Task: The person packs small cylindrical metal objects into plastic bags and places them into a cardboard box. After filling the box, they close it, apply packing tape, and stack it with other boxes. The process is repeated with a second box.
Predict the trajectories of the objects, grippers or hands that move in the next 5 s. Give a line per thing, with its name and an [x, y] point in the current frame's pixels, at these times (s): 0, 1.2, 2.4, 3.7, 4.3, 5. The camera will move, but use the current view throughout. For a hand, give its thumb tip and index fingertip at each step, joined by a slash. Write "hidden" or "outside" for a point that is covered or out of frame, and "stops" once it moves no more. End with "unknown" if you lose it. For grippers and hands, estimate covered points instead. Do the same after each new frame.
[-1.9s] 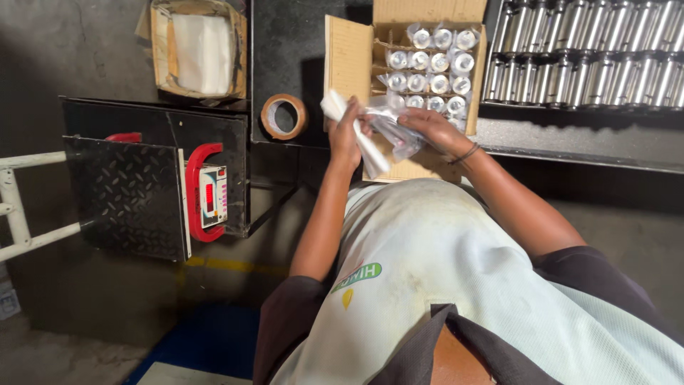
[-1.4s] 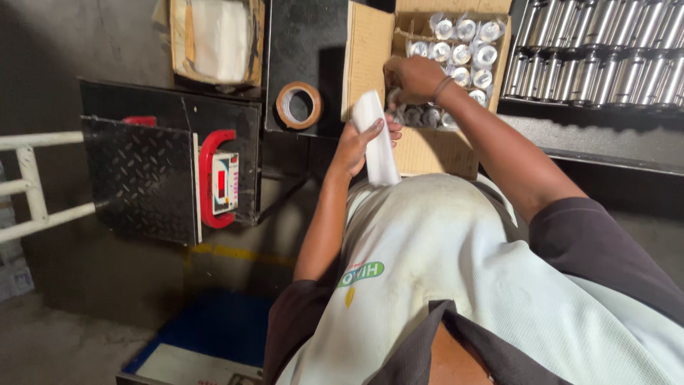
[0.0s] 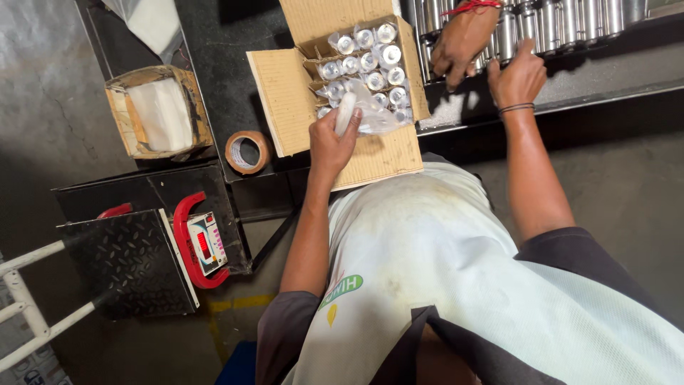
folded bundle of plastic bags: [345, 113] [320, 154] [310, 113] [351, 111] [319, 150] [339, 132]
shiny metal cylinder: [508, 45] [327, 93] hidden [320, 98] stops
shiny metal cylinder: hidden hidden [422, 54] [429, 112] [316, 73] [316, 78]
small clear plastic bag: [373, 111] [323, 94] hidden [320, 98] stops
small clear plastic bag: hidden hidden [331, 110] [378, 101] [309, 73] [316, 78]
left hand: [360, 109]/[353, 123] [314, 126]/[317, 128] [326, 113]/[321, 115] [362, 111]/[356, 111] [305, 121]/[313, 123] [336, 110]/[339, 103]
right hand: [491, 57]/[518, 42] [327, 102]/[320, 86] [394, 75]/[397, 50] [452, 106]/[436, 109] [316, 76]/[310, 54] [364, 87]/[367, 92]

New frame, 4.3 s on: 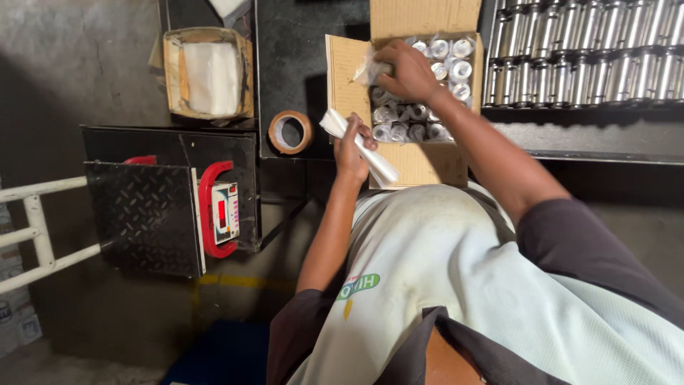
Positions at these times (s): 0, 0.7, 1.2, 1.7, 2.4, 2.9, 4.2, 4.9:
folded bundle of plastic bags: [359, 147] [381, 133] [378, 100] [386, 103] [371, 150] [385, 127] [396, 106] [360, 146]
shiny metal cylinder: hidden hidden [499, 84] [434, 108] [380, 55] stops
shiny metal cylinder: hidden hidden hidden hidden hidden hidden [544, 34] [410, 89]
small clear plastic bag: hidden [414, 103] [405, 98] [415, 90] [380, 55] stops
small clear plastic bag: hidden hidden hidden hidden hidden [422, 111] [420, 93] [397, 87]
left hand: [353, 115]/[359, 119] [385, 112]/[387, 106] [392, 108]/[383, 109] [405, 108]/[402, 109] [378, 130]/[382, 125] [403, 104]/[401, 102] [411, 103]/[404, 102] [364, 116]/[369, 123]
right hand: [376, 74]/[376, 51] [423, 96]/[424, 100] [482, 79]/[504, 59] [449, 114]/[450, 121] [383, 77]/[383, 27] [429, 102]/[436, 110] [521, 39]/[541, 53] [409, 100]/[415, 74]

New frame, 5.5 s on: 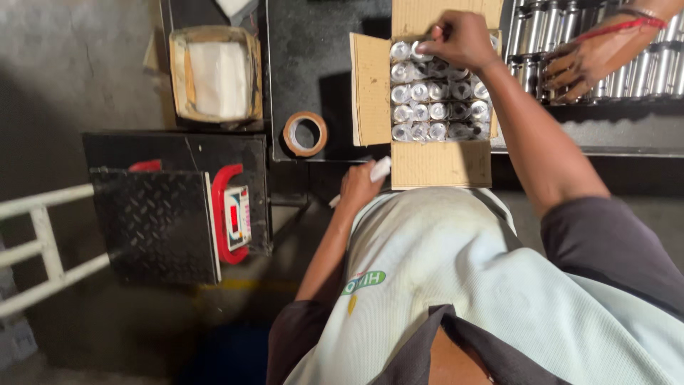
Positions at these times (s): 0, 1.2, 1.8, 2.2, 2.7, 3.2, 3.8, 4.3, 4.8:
white cardboard box with dividers: [440, 91] [389, 139] [395, 138] [403, 133] [414, 122] [408, 136] [408, 137] [406, 142] [400, 137]
roll of brown packing tape: [305, 134] [305, 134] [305, 134] [305, 134] [302, 138] [407, 132] [416, 60] hidden hidden
folded bundle of plastic bags: [374, 173] [318, 122] [341, 162] [367, 168] [363, 176] [365, 173] [375, 172] [377, 169] [359, 185]
left hand: [385, 175]/[377, 170] [345, 145]/[287, 109] [377, 131]/[385, 100] [410, 153]/[397, 127] [421, 154]/[417, 124] [417, 161]/[407, 133] [424, 159]/[394, 143] [418, 176]/[396, 162] [402, 173]/[386, 158]
right hand: [419, 48]/[438, 41] [405, 157]/[408, 122] [452, 147]/[488, 118] [417, 147]/[412, 108] [313, 156]/[306, 146] [418, 152]/[422, 128] [397, 80]/[401, 72] [349, 95]/[371, 85] [350, 102]/[361, 84]

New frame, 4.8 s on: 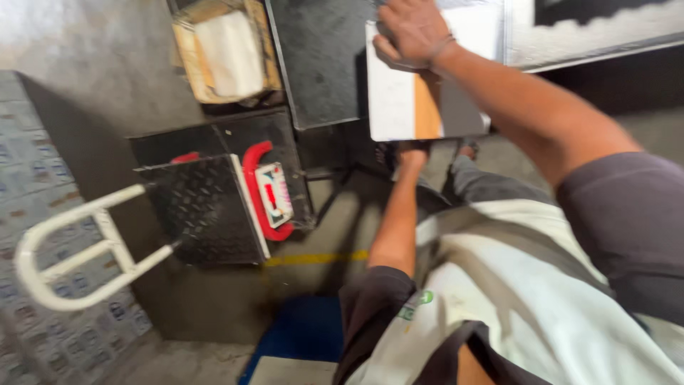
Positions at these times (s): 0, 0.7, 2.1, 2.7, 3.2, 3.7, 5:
white cardboard box with dividers: [433, 77] [443, 75] [454, 85] [396, 113] [255, 185] [251, 187] [588, 298]
roll of brown packing tape: hidden [426, 153] [323, 55] stops
folded bundle of plastic bags: [393, 141] [374, 166] [378, 164] [376, 191] [291, 242] [258, 263] [653, 261]
left hand: [441, 119]/[420, 106] [387, 165]/[376, 154] [369, 134]/[373, 133] [380, 185]/[378, 177] [290, 237]/[292, 228] [242, 257]/[244, 240] [636, 274]/[617, 261]
right hand: [364, 45]/[374, 19] [418, 135]/[417, 139] [494, 29]/[484, 22] [396, 21]/[389, 34] [199, 134]/[212, 135] [213, 129]/[217, 128] [556, 349]/[571, 342]

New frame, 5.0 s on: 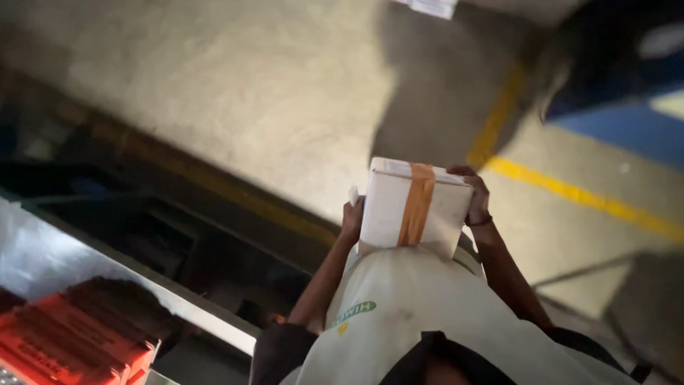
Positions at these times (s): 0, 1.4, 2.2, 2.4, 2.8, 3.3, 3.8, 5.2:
white cardboard box with dividers: [415, 209] outside hidden hidden hidden hidden hidden hidden
folded bundle of plastic bags: [354, 198] outside [289, 36] [326, 67] [458, 59] [487, 102] [510, 231] outside
left hand: [368, 191]/[375, 203] outside outside [310, 65]/[316, 63] [436, 59]/[440, 57] [468, 129]/[471, 124] [498, 249]/[501, 244] outside
right hand: [467, 173]/[449, 165] outside unknown

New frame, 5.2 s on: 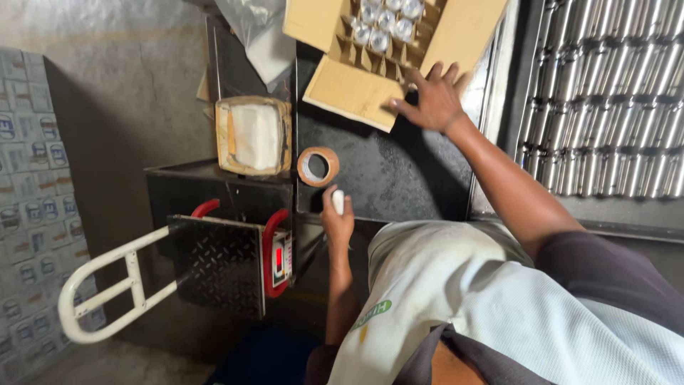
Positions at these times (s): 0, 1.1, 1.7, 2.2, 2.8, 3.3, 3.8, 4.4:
white cardboard box with dividers: [387, 37] [443, 158] [436, 158] stops
folded bundle of plastic bags: [338, 202] [390, 189] [375, 196] [385, 181] [397, 187] [423, 196] [427, 187] [427, 210]
shiny metal cylinder: hidden [522, 166] [522, 166] [522, 166] [522, 166] [522, 166] [519, 157] [448, 195]
small clear plastic bag: hidden hidden hidden hidden hidden [438, 217] [442, 180] [448, 195]
left hand: [347, 195]/[335, 183] [403, 201]/[382, 171] [393, 190]/[397, 184] [399, 182]/[395, 175] [398, 171]/[404, 160] [441, 191]/[441, 183] [441, 187]/[433, 185] [446, 202]/[448, 207]
right hand: [387, 111]/[409, 78] [482, 216]/[492, 191] [481, 189]/[488, 175] [473, 123]/[465, 121] [412, 195]/[415, 178] [458, 217]/[452, 187] [514, 168]/[517, 175] [461, 196]/[456, 188]

